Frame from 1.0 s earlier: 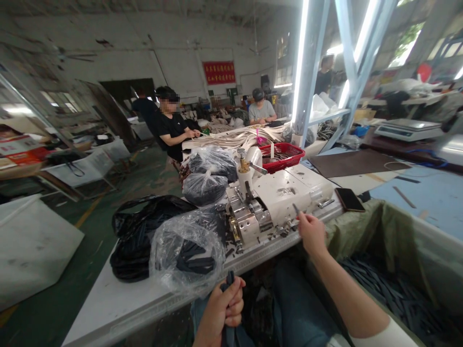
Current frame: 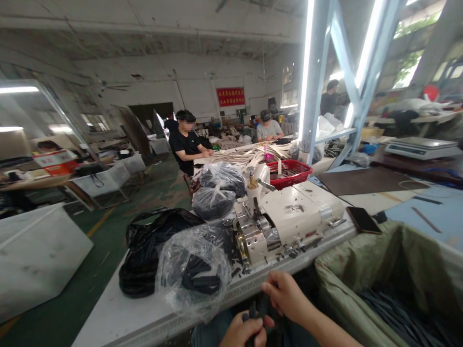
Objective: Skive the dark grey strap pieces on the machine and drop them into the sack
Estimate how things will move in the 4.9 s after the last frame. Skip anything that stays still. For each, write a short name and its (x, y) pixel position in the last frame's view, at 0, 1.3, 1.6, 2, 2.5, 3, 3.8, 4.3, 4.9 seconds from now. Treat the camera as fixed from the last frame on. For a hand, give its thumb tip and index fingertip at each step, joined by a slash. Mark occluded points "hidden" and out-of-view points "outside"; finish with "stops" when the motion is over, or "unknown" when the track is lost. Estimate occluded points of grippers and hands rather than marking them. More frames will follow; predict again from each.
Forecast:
bundle of dark grey straps: hidden (243, 344) (245, 346) (244, 346) (243, 336) (236, 333) (256, 317) (223, 322) (242, 344)
dark grey strap piece: (263, 305) (266, 318) (267, 315) (267, 320) (257, 288) (261, 228) hidden hidden hidden
dark grey strap piece: hidden hidden hidden hidden hidden hidden hidden (247, 335) (258, 315)
right hand: (260, 285)/(269, 293) (270, 298)/(259, 329) (267, 315)/(267, 326) (265, 317)/(269, 324) (262, 283)/(265, 299) (263, 230)/(265, 238) (311, 295)/(311, 303) outside (267, 328)/outside

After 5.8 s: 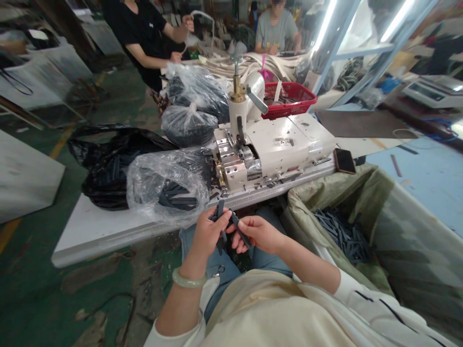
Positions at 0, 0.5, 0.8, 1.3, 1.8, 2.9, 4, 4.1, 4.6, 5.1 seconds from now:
bundle of dark grey straps: (219, 220) (215, 213) (206, 224) (211, 222) (210, 217) (218, 212) (213, 210) (208, 208) (203, 212) (222, 223)
dark grey strap piece: (242, 232) (230, 221) (231, 227) (235, 238) (234, 234) (236, 236) (236, 203) (244, 178) (245, 158) hidden
left hand: (231, 213)/(229, 215) (226, 211)/(226, 213) (221, 221)/(224, 224) (221, 217)/(227, 218) (220, 213)/(226, 216) (228, 209)/(231, 213) (221, 205)/(221, 214) (218, 204)/(218, 214) (213, 203)/(214, 214) (227, 211)/(236, 214)
right hand: (238, 225)/(229, 233) (232, 219)/(230, 232) (236, 225)/(233, 236) (232, 233)/(228, 239) (233, 230)/(228, 236) (234, 228)/(233, 233) (240, 204)/(241, 216) (244, 183)/(247, 195) (248, 159)/(249, 167) (333, 205)/(346, 205)

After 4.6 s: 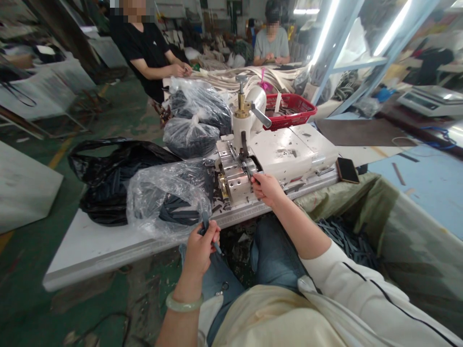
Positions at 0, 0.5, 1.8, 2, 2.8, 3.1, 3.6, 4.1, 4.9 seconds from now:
bundle of dark grey straps: (208, 229) (228, 242) (213, 255) (212, 252) (202, 251) (203, 249) (220, 250) (231, 272) (223, 273)
dark grey strap piece: hidden hidden (244, 242) (245, 244) (245, 175) (248, 173) hidden hidden hidden
dark grey strap piece: hidden hidden hidden hidden hidden hidden hidden (238, 251) (245, 239)
left hand: (217, 220)/(218, 231) (233, 229)/(242, 231) (230, 235)/(223, 241) (230, 235)/(222, 241) (215, 229)/(216, 240) (215, 228)/(216, 239) (210, 219)/(234, 238) (249, 251)/(254, 262) (237, 244)/(248, 255)
right hand: (252, 172)/(254, 180) (340, 218)/(353, 217) (267, 248)/(254, 241) (271, 239)/(251, 231) (247, 176)/(252, 187) (249, 171)/(252, 181) unknown

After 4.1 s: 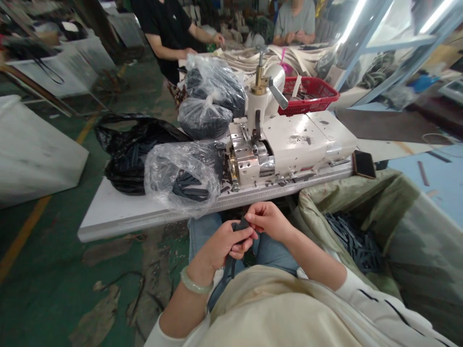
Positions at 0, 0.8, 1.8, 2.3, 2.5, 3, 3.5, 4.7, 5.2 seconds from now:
bundle of dark grey straps: (234, 241) (227, 241) (235, 216) (237, 223) (250, 226) (225, 236) (226, 230) (223, 216) (210, 212)
dark grey strap piece: (242, 225) (250, 215) (257, 158) (362, 215) hidden hidden hidden hidden hidden
dark grey strap piece: hidden hidden hidden hidden hidden (251, 210) (255, 211) (246, 214) (255, 157)
left hand: (253, 225)/(256, 236) (242, 218)/(251, 229) (245, 212)/(251, 222) (233, 198)/(259, 216) (244, 200)/(268, 225) (239, 222)/(249, 223) (243, 216)/(241, 222) (237, 210)/(234, 219) (222, 205)/(226, 213)
right hand: (244, 214)/(248, 223) (263, 191)/(264, 201) (257, 156)/(260, 166) (365, 207)/(350, 199) (286, 207)/(282, 207) (266, 194)/(267, 203) (270, 200)/(268, 205) (255, 225)/(251, 211) (258, 161)/(262, 170)

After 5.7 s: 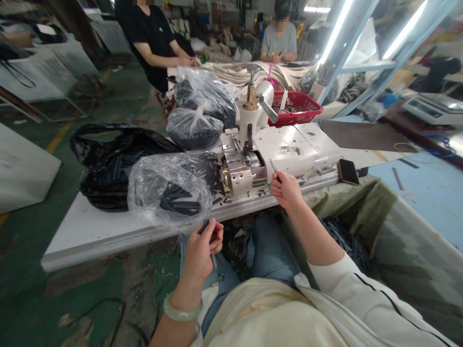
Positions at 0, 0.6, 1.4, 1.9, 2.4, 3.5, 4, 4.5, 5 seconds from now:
bundle of dark grey straps: (204, 229) (247, 248) (228, 249) (217, 237) (218, 235) (204, 233) (205, 232) hidden hidden
dark grey strap piece: hidden hidden (246, 231) (249, 243) (251, 251) (251, 168) (256, 165) hidden hidden
left hand: (217, 220)/(222, 228) (235, 216)/(259, 238) (232, 224)/(246, 225) (234, 229)/(238, 226) (239, 227)/(236, 235) (223, 224)/(225, 223) (224, 222)/(225, 222) (206, 210)/(234, 207) (199, 225)/(226, 223)
right hand: (276, 171)/(276, 179) (265, 229)/(259, 220) (259, 235)/(264, 238) (262, 231)/(250, 246) (254, 247)/(242, 257) (253, 168)/(256, 178) (258, 163)/(260, 172) (348, 223)/(360, 221) (245, 243)/(239, 244)

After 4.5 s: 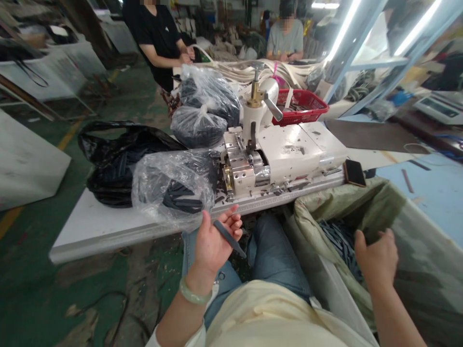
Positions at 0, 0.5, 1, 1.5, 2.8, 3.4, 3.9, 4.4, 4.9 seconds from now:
dark grey strap piece: (229, 238) (227, 242) (253, 235) (254, 235) hidden hidden hidden hidden hidden
bundle of dark grey straps: hidden hidden hidden hidden hidden (192, 190) (196, 190) (172, 185) (169, 205)
left hand: (207, 208)/(236, 206) (200, 223)/(227, 222) (242, 240)/(245, 238) (241, 249)/(251, 238) (197, 220)/(200, 218) (200, 192)/(198, 177) (202, 181)/(202, 178) (188, 166)/(191, 168) (179, 216)/(183, 211)
right hand: (353, 225)/(365, 224) (245, 242)/(239, 243) (254, 243)/(249, 229) (259, 228)/(253, 226) unknown

